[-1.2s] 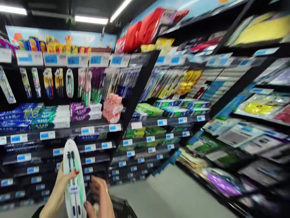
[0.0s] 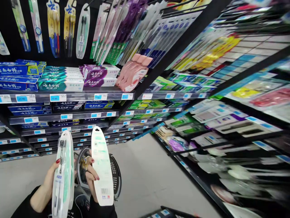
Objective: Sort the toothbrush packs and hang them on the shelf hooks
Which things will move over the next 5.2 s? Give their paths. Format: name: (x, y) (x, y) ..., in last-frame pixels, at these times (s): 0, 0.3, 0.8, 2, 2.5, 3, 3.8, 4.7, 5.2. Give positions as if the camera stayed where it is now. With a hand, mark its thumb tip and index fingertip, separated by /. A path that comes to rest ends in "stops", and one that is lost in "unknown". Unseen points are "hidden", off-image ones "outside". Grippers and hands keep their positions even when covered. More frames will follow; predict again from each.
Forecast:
bunch of white and green toothbrush packs: (63, 176) (60, 176) (57, 179) (64, 174) (64, 173) (62, 175) hidden (67, 172) (65, 173)
blue and green twin toothbrush pack: (102, 167) (93, 166) (80, 175) hidden hidden hidden hidden hidden hidden
white twin toothbrush pack: hidden hidden hidden (98, 179) (94, 166) (101, 179) (79, 174) hidden hidden
white twin toothbrush pack: hidden hidden hidden hidden hidden hidden hidden (87, 179) (93, 178)
left hand: (63, 160)/(73, 159) (58, 162)/(68, 158) (55, 165)/(66, 164) (62, 160)/(68, 160) (61, 160)/(68, 158) (59, 159)/(72, 161) unknown
right hand: (103, 159)/(90, 152) (94, 165)/(96, 152) (85, 165)/(70, 164) (91, 163)/(88, 170) (99, 163)/(98, 165) (94, 162)/(90, 166) (85, 162)/(83, 169) (90, 163)/(86, 166) (98, 162)/(94, 166)

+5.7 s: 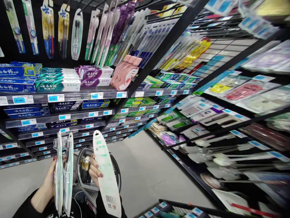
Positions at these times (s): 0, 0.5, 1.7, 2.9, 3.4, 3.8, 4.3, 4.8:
bunch of white and green toothbrush packs: (63, 173) (69, 176) (73, 176) (64, 173) (64, 173) (64, 173) (65, 176) (66, 180)
white twin toothbrush pack: hidden hidden (69, 178) (80, 164) (106, 173) (94, 164) (80, 176) (78, 180)
left hand: (60, 158)/(66, 159) (64, 163)/(70, 160) (65, 164)/(70, 161) (64, 160)/(67, 161) (64, 159)/(67, 161) (63, 158)/(66, 160) (61, 161)/(64, 162) (63, 166)/(67, 171)
right hand: (98, 157)/(92, 158) (78, 157)/(73, 160) (76, 167)/(76, 167) (83, 162)/(86, 155) (99, 161)/(99, 159) (100, 159)/(100, 162) (85, 164)/(85, 170) (81, 165)/(80, 167)

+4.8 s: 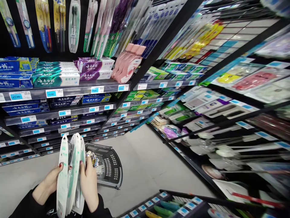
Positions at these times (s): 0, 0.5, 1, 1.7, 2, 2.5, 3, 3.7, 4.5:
bunch of white and green toothbrush packs: (68, 174) (72, 168) (70, 167) (68, 170) (69, 170) (72, 171) (71, 171) (64, 163) (66, 170)
blue and green twin toothbrush pack: hidden (70, 171) (101, 166) (84, 168) (77, 170) hidden hidden hidden hidden
white twin toothbrush pack: hidden hidden hidden hidden hidden hidden (68, 172) (72, 170) (93, 164)
left hand: (64, 162)/(69, 166) (66, 156)/(73, 158) (70, 163)/(72, 157) (65, 162)/(66, 157) (67, 161)/(68, 159) (69, 164)/(69, 160) (63, 154)/(77, 155) (67, 155)/(72, 155) (66, 163)/(66, 154)
right hand: (83, 160)/(81, 162) (72, 164)/(74, 166) (95, 153)/(89, 154) (90, 156)/(91, 160) (84, 159)/(81, 163) (72, 167)/(77, 163) (74, 173)/(77, 162) (78, 169)/(79, 161) (98, 153)/(84, 149)

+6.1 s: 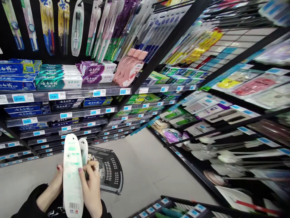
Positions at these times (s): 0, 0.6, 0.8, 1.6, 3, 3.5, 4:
bunch of white and green toothbrush packs: (75, 174) (68, 174) (69, 173) (71, 173) (69, 163) (68, 170) (74, 171)
white twin toothbrush pack: (73, 176) (99, 163) (83, 173) (78, 170) hidden hidden hidden
white twin toothbrush pack: hidden hidden hidden hidden (80, 172) (80, 169) (80, 166)
left hand: (64, 164)/(73, 160) (68, 166)/(66, 150) unknown
right hand: (81, 167)/(81, 174) (106, 160)/(106, 167) (92, 164)/(91, 170) (86, 167)/(83, 170) (92, 166)/(90, 165) unknown

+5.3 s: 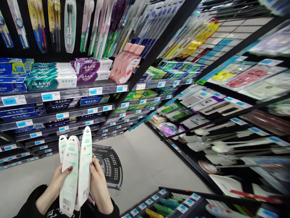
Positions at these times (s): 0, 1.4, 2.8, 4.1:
right hand: (89, 162)/(88, 165) (83, 164)/(80, 166) (77, 167)/(75, 166) (79, 166)/(77, 166)

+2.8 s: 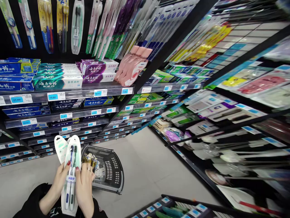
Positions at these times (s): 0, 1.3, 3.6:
bunch of white and green toothbrush packs: (69, 173) (73, 175) (75, 172)
left hand: (71, 162)/(73, 158) (74, 171)/(71, 163) (71, 166)/(69, 158)
right hand: (79, 167)/(78, 167) (82, 166)/(80, 166) (96, 155)/(84, 152)

